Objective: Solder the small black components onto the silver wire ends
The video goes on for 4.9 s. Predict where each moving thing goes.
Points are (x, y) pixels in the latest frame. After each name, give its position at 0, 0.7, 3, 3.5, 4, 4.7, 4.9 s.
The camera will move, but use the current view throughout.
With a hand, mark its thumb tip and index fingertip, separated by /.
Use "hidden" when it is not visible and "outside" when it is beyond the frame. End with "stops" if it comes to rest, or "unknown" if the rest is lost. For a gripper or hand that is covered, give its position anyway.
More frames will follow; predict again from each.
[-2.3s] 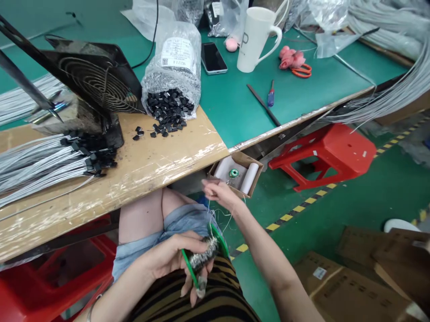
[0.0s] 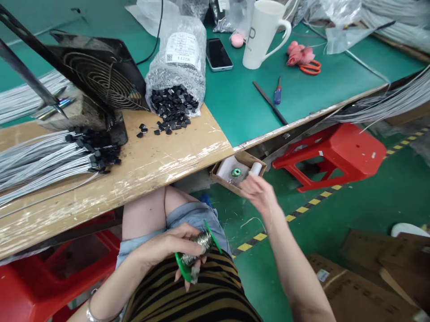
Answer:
green spool of loosely wound solder: (198, 249) (171, 219) hidden hidden (239, 174) (234, 173) (234, 173)
green spool of neatly wound solder: (236, 174) (236, 174) hidden hidden hidden hidden (294, 222)
left hand: (204, 250)/(206, 255) (179, 219)/(178, 219) unknown

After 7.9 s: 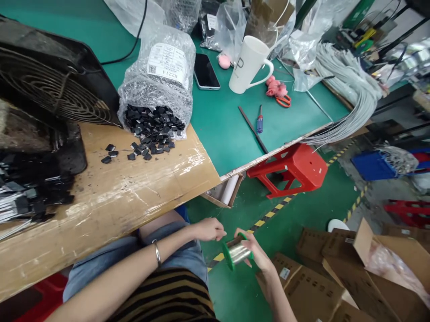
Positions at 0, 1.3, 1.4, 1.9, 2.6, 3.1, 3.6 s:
green spool of neatly wound solder: (237, 251) (235, 255) (242, 229) (246, 233) (236, 235) (245, 226) (236, 249)
left hand: (232, 247)/(232, 240) (234, 246)/(233, 240) (234, 251)/(234, 245) (230, 252)/(230, 245) (232, 253)/(233, 247) (229, 248)/(229, 242) (225, 243)/(225, 237)
right hand: (236, 234)/(233, 232) (235, 238)/(232, 234) (231, 234)/(230, 230) (232, 233)/(230, 230) (232, 233)/(230, 230) (233, 225)/(231, 223) (233, 228)/(229, 226)

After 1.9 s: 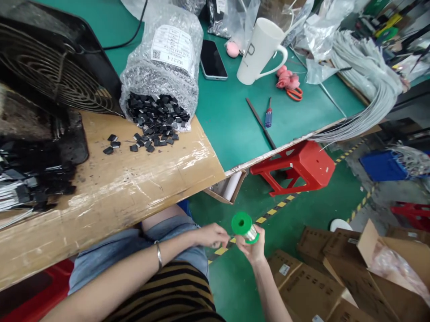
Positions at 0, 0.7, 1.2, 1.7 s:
green spool of neatly wound solder: (246, 229) (236, 231) (245, 222) (236, 244)
left hand: (230, 247)/(230, 240) (232, 248)/(233, 242) (229, 243)/(229, 237) (225, 238)/(225, 232)

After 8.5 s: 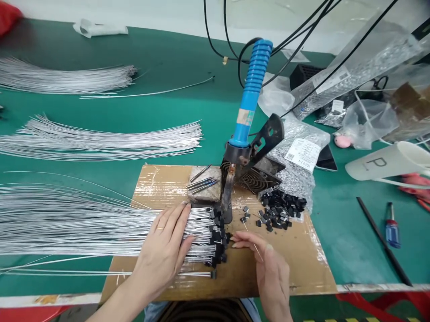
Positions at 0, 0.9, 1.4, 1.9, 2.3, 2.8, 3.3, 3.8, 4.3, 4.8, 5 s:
short piece of solder wire: (254, 243) (263, 240) (260, 239) (258, 239) (258, 240) (257, 242) (259, 243) (238, 270) (242, 268) (243, 261) (246, 258)
thin silver-white wire strands: hidden hidden hidden hidden (91, 166) (88, 166) (83, 163) (111, 224) (120, 230) (126, 237) (132, 238)
left hand: (189, 232)/(193, 206) (177, 152)/(172, 152) (174, 154)/(171, 154) (170, 148)/(166, 150) (167, 158)/(165, 156) (169, 156)/(167, 156) (164, 152)/(161, 156) (185, 252)/(175, 270) (191, 251)/(184, 267) (215, 265)/(220, 268) (220, 251)/(215, 265)
right hand: (265, 246)/(240, 236) (280, 245)/(256, 240) (273, 245)/(252, 243) (269, 243)/(249, 246) (268, 240)/(247, 245) (263, 239)/(245, 247) (266, 239)/(247, 246) (224, 272)/(217, 276) (219, 257)/(222, 271) (228, 260)/(226, 270) (236, 249)/(227, 259)

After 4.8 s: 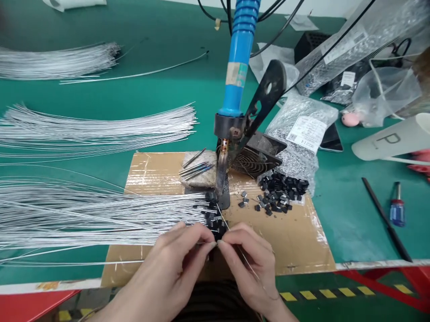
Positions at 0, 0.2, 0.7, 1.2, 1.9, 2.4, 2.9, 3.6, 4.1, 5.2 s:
short piece of solder wire: (239, 246) (242, 242) (247, 235) (240, 228) (243, 228) (244, 228) (244, 224) (244, 224) (244, 232) (243, 227)
thin silver-white wire strands: (111, 227) (117, 229) (127, 223) (126, 222) (127, 223) (127, 224) (126, 221) stops
left hand: (210, 250)/(215, 253) (215, 237)/(211, 250) (211, 223)/(208, 234) (213, 220)/(211, 233) (211, 219)/(209, 234) (213, 221)/(211, 238) (211, 218)/(212, 234) (209, 221)/(209, 233) (209, 216)/(208, 227) (208, 223)/(209, 233)
right hand: (223, 245)/(221, 255) (231, 234)/(223, 245) (237, 225)/(220, 226) (224, 224)/(214, 223) (222, 223)/(215, 229) (224, 221)/(220, 237) (226, 218)/(218, 226) (226, 218)/(219, 233) (226, 220)/(216, 222) (223, 222)/(222, 235)

